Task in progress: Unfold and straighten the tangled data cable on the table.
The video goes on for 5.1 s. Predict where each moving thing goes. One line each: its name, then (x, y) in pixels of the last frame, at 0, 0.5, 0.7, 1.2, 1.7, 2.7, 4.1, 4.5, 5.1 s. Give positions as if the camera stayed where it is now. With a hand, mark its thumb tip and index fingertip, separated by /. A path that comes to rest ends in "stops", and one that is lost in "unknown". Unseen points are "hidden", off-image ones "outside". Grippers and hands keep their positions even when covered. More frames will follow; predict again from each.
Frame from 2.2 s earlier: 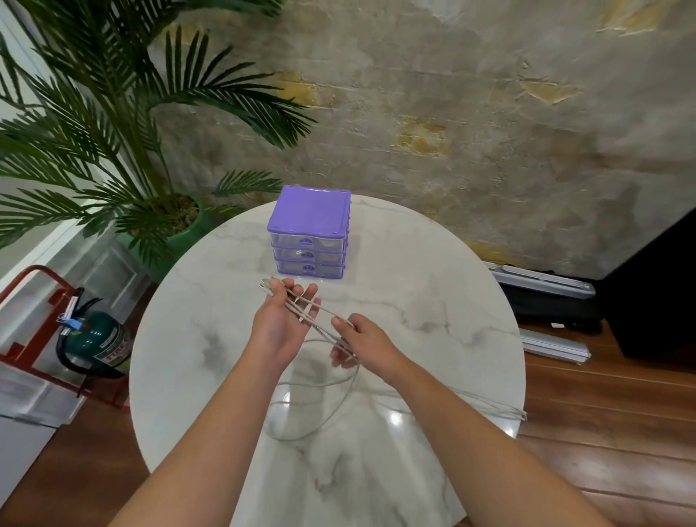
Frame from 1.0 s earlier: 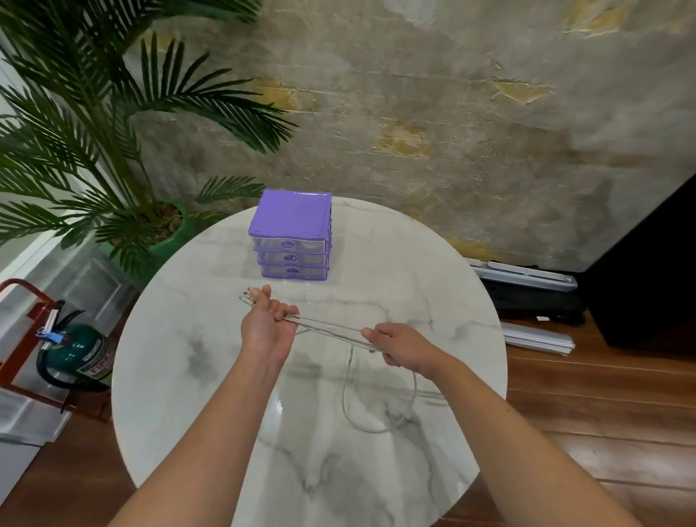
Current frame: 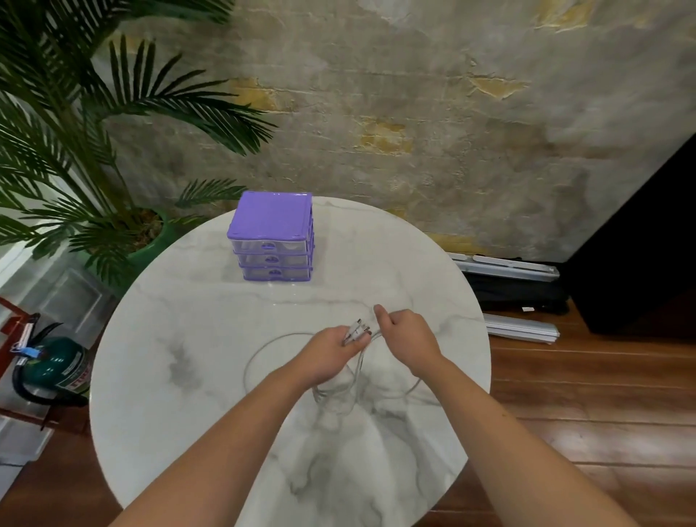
white data cable bundle: (355, 369) (353, 366) (377, 317) (379, 317) (375, 314) (362, 325) (318, 330) (336, 330) (304, 329)
left hand: (369, 334)/(360, 350) (365, 321)/(364, 338) (335, 305)/(338, 323) (302, 304)/(306, 317) (301, 302)/(307, 315) (263, 310)/(271, 321) (242, 280)/(258, 287) (210, 311)/(202, 317) (205, 277)/(226, 296)
right hand: (379, 305)/(396, 339) (375, 323)/(410, 343) (416, 358)/(440, 364) (450, 351)/(448, 362) (473, 357)/(475, 362) (494, 378)/(489, 374) (356, 282)/(361, 289) (417, 335)/(426, 346) (285, 334)/(296, 311)

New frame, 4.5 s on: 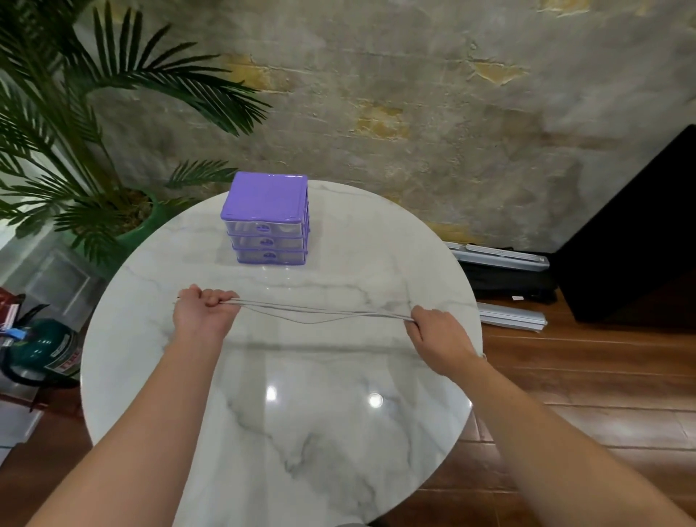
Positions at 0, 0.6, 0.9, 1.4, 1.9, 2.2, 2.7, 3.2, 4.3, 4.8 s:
white data cable bundle: (332, 313) (299, 311) (290, 299) (333, 323) (334, 340) (322, 334) (372, 334) (388, 326) (352, 320) (324, 317)
left hand: (203, 292)/(195, 298) (198, 257)/(221, 276) (194, 258)/(216, 272) (199, 281)/(214, 296) (197, 303)/(212, 309) (189, 285)/(209, 295) (214, 276)/(219, 282) (265, 270)/(280, 293) (266, 309)/(253, 322) (265, 298)/(252, 309)
right hand: (412, 318)/(421, 329) (281, 315)/(292, 293) (297, 301)/(335, 324) (432, 317)/(432, 345) (425, 330)/(427, 340) (332, 315)/(342, 335) (268, 300)/(281, 320) (271, 296)/(280, 315) (451, 326)/(447, 297) (313, 318)/(318, 299)

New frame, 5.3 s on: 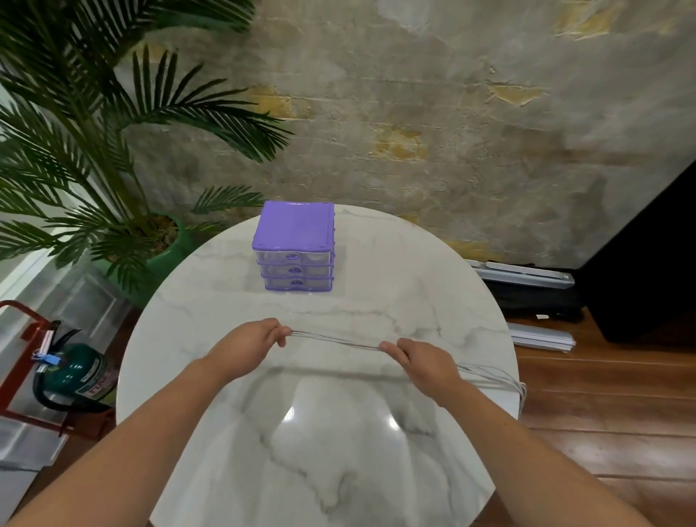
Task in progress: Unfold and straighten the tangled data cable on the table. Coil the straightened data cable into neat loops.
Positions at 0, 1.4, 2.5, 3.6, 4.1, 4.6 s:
white data cable bundle: (364, 346) (347, 322) (324, 324) (360, 341) (363, 349) (353, 342)
left hand: (284, 325)/(278, 347) (274, 300)/(272, 314) (310, 291)/(314, 310) (334, 309)/(325, 327) (333, 314)/(336, 336) (330, 303)/(333, 328)
right hand: (384, 342)/(409, 363) (360, 324)/(372, 344) (325, 321)/(331, 344) (343, 310)/(347, 336) (343, 322)/(359, 340) (350, 311)/(339, 306)

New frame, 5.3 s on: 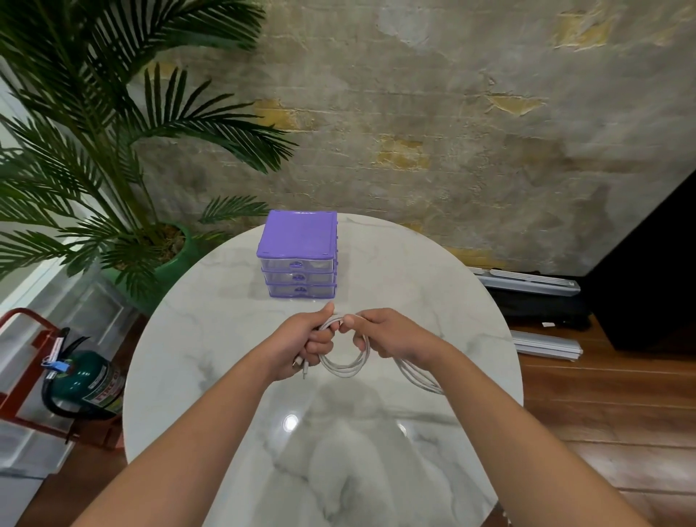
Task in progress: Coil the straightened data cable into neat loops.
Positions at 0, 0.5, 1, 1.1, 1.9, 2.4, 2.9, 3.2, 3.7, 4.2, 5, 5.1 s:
white data cable bundle: (363, 351) (358, 356) (359, 365) (357, 368) (350, 339) (357, 347) (353, 341) (352, 339) (362, 344) (360, 342) (367, 328) (369, 327)
left hand: (333, 303)/(333, 327) (336, 309)/(332, 330) (338, 312)/(338, 340) (335, 312)/(335, 339) (345, 317)/(344, 321) (354, 331)/(339, 338) (340, 321)/(337, 341) (343, 322)/(316, 323) (347, 309)/(346, 323) (322, 286)/(334, 328) (327, 324)/(353, 312) (335, 325)/(354, 312)
right hand: (344, 316)/(340, 332) (344, 317)/(338, 333) (348, 324)/(348, 342) (353, 330)/(353, 345) (366, 323)/(362, 331) (365, 317)/(359, 329) (363, 311)/(357, 326) (359, 311)/(355, 325) (364, 301)/(359, 317) (361, 300)/(354, 318) (374, 291)/(365, 308) (375, 289)/(368, 307)

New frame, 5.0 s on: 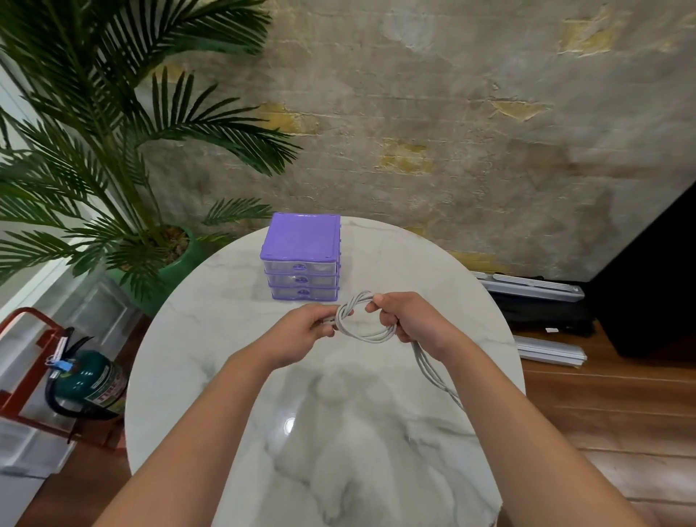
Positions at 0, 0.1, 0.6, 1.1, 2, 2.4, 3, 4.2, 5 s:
white data cable bundle: (370, 331) (372, 330) (364, 336) (353, 336) (357, 324) (338, 318) (346, 300) (338, 310) (341, 301)
left hand: (329, 327)/(355, 315) (337, 328)/(356, 315) (348, 299)/(355, 311) (335, 293)/(334, 307) (333, 291)/(332, 315) (313, 288)/(313, 307) (311, 280)/(320, 308) (316, 285)/(331, 304) (325, 282)/(334, 302)
right hand: (376, 294)/(368, 311) (378, 292)/(370, 310) (369, 297)/(364, 316) (354, 304)/(348, 317) (341, 333)/(349, 341) (362, 325)/(356, 337) (371, 310)/(358, 327) (345, 325)/(352, 318) (329, 314)/(335, 340)

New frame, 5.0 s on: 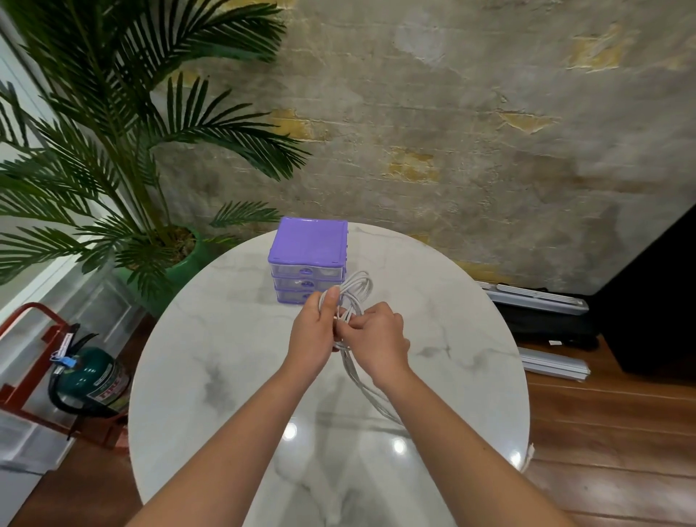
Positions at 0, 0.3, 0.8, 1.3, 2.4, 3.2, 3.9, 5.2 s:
white data cable bundle: (348, 306) (342, 333) (339, 326) (328, 315) (314, 311) (315, 309) (319, 307) (329, 339)
left hand: (332, 287)/(340, 307) (328, 291)/(333, 307) (323, 282)/(316, 300) (297, 278)/(292, 298) (264, 276)/(256, 304) (297, 285)/(291, 305) (302, 282)/(299, 298) (318, 294)/(317, 323)
right hand: (336, 318)/(341, 345) (343, 309)/(340, 320) (356, 316)/(358, 315) (368, 307)/(363, 298) (381, 340)/(410, 367) (306, 327)/(323, 356) (314, 319)/(322, 336) (335, 314)/(335, 310)

